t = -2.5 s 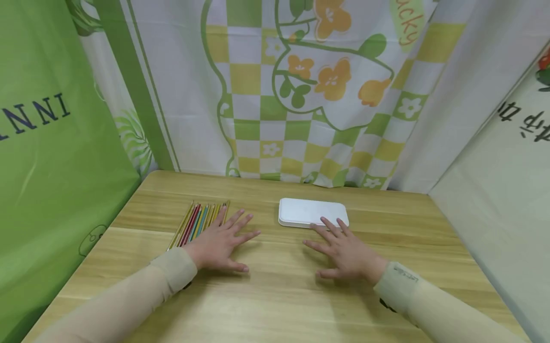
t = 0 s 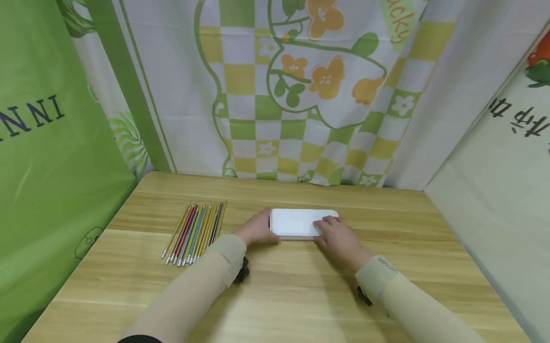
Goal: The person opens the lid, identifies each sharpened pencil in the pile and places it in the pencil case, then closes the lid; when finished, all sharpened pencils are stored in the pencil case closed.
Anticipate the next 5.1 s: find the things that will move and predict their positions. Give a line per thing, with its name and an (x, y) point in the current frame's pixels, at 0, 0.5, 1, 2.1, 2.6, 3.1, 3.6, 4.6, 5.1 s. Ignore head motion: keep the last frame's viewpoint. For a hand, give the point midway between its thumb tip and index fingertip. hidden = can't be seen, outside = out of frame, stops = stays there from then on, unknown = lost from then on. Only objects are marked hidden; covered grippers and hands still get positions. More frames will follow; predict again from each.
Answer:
white pencil case: (303, 223) (295, 225) (287, 225) (284, 224) (287, 226) (298, 229) (293, 227) (290, 225) (290, 223)
left hand: (283, 227) (278, 220) (274, 219) (274, 221) (274, 223) (275, 227) (268, 233) (264, 233) (263, 232)
right hand: (318, 229) (315, 229) (307, 225) (307, 221) (305, 224) (309, 209) (313, 196) (328, 224) (327, 203)

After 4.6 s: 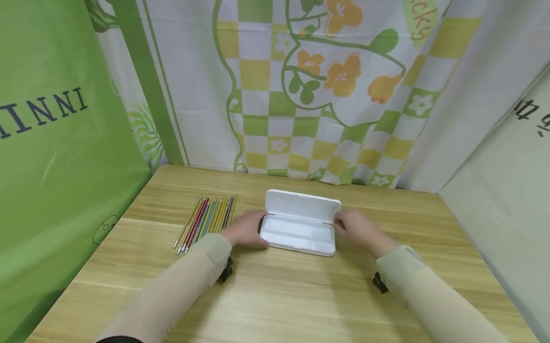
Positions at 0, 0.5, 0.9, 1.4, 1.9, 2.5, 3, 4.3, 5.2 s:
yellow pencil: (187, 222) (187, 222) (187, 222) (187, 222) (187, 222) (187, 222) (187, 222) (186, 221) (201, 203)
left hand: (273, 230) (272, 229) (272, 228) (272, 228) (271, 228) (253, 217) (197, 202) (190, 221) (207, 203)
right hand: (339, 223) (338, 202) unknown

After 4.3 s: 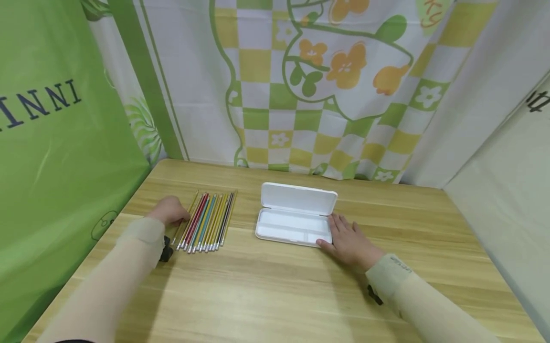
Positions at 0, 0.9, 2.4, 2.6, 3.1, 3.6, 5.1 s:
yellow pencil: (185, 217) (200, 199) (272, 215) (277, 216) (292, 221) (294, 224) (293, 226)
left hand: (189, 218) (206, 199) (277, 214) (283, 216) (294, 221) (295, 222) (243, 200)

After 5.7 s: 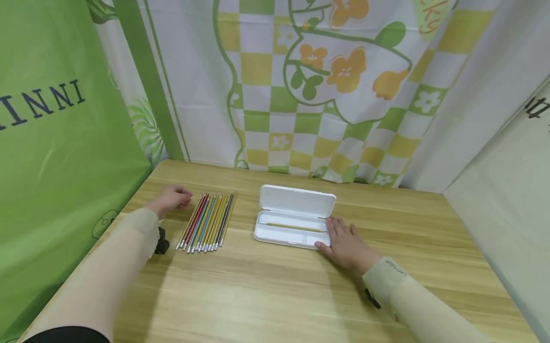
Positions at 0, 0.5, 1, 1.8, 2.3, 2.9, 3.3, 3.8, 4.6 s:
yellow pencil: (190, 221) (190, 221) (186, 221) (173, 216) (205, 207) (239, 206) (258, 213) (277, 221) (294, 224)
left hand: (197, 198) (194, 214) (194, 217) (185, 213) (214, 202) (248, 206) (266, 212) (284, 220) (298, 222)

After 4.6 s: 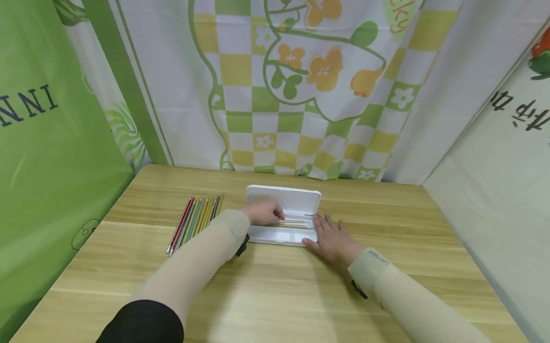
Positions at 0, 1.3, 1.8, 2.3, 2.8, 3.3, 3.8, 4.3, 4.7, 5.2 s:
red pencil: (180, 225) (180, 225) (180, 225) (180, 225) (180, 225) (180, 225) (177, 225) (175, 224) (173, 218) (196, 201)
left hand: (285, 220) (272, 214) (217, 202) (183, 209) (181, 217) (183, 220) (184, 221) (182, 220) (186, 211) (206, 198)

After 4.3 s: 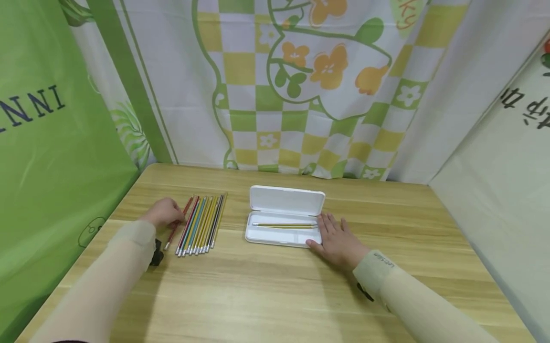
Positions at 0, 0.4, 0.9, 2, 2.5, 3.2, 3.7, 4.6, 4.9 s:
red pencil: (179, 223) (178, 217) (199, 200) (263, 213) (277, 217) (284, 221) stops
left hand: (186, 219) (190, 210) (210, 197) (270, 214) (283, 219) (289, 220) (287, 218) (226, 203) (204, 204)

